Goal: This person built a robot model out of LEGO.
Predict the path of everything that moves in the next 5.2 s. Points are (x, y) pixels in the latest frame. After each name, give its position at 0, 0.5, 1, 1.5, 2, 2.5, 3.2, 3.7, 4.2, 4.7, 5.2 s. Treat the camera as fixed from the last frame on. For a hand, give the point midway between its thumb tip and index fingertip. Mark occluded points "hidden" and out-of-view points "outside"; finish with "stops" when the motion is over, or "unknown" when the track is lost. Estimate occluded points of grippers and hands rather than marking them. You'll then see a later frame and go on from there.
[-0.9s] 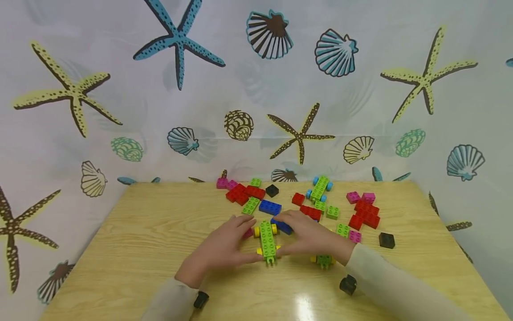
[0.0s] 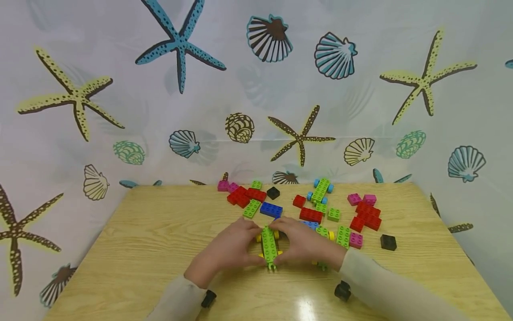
green LEGO car base with yellow wheels: (269, 246) (276, 258) (280, 262) stops
left hand: (251, 238) (258, 249) stops
right hand: (255, 234) (261, 245) (265, 250) (264, 245) (264, 245) (264, 246) (276, 227) (323, 218) (333, 228) stops

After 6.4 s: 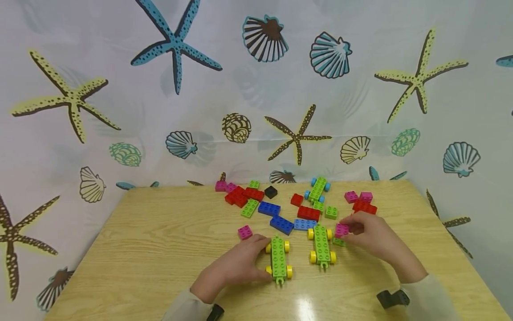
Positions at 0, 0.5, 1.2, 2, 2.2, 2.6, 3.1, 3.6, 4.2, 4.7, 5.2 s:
pink square LEGO brick: (342, 230) (311, 233) (281, 241) (278, 245) stops
right hand: (318, 224) (292, 226) (264, 234) (262, 239) stops

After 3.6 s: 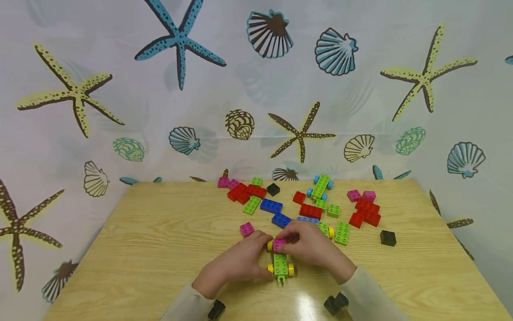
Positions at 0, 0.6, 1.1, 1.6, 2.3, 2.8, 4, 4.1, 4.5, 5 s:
right hand: (262, 236) (262, 234) (262, 235) (262, 235) (291, 222) (317, 215) (315, 225) stops

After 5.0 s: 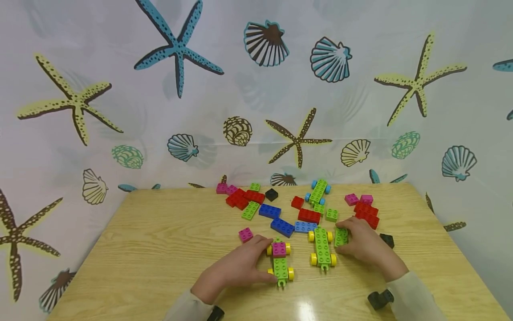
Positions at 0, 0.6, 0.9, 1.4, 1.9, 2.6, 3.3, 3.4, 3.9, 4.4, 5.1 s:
green rectangular LEGO plate: (341, 236) (343, 230) (340, 229) (319, 236) (289, 241) (279, 248) stops
right hand: (314, 230) (315, 224) (313, 222) (294, 229) (268, 234) (259, 238) stops

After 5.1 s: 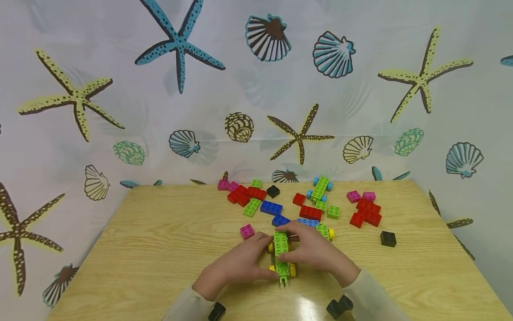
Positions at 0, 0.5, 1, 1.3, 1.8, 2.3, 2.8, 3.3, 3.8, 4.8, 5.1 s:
right hand: (261, 234) (261, 234) (262, 235) (262, 234) (265, 234) (264, 232) (263, 233) (264, 232) (264, 232) (316, 204) (322, 204)

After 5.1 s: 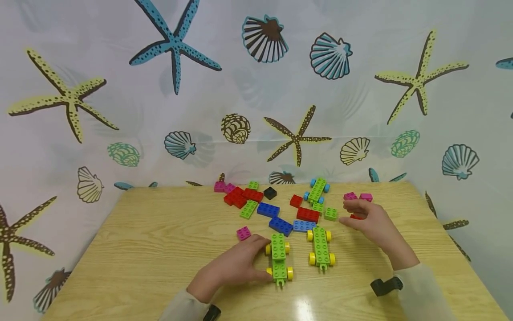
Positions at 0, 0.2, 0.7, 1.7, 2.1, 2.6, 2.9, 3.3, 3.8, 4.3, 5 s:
small red LEGO brick: (355, 219) (355, 219) (355, 219) (350, 224) (346, 226) (346, 227) (346, 225) (342, 222) (330, 222) (305, 220) (279, 234)
right hand: (319, 205) (322, 206) (327, 207) (325, 214) (322, 219) (322, 221) (322, 218) (318, 216) (307, 217) (284, 214) (261, 226)

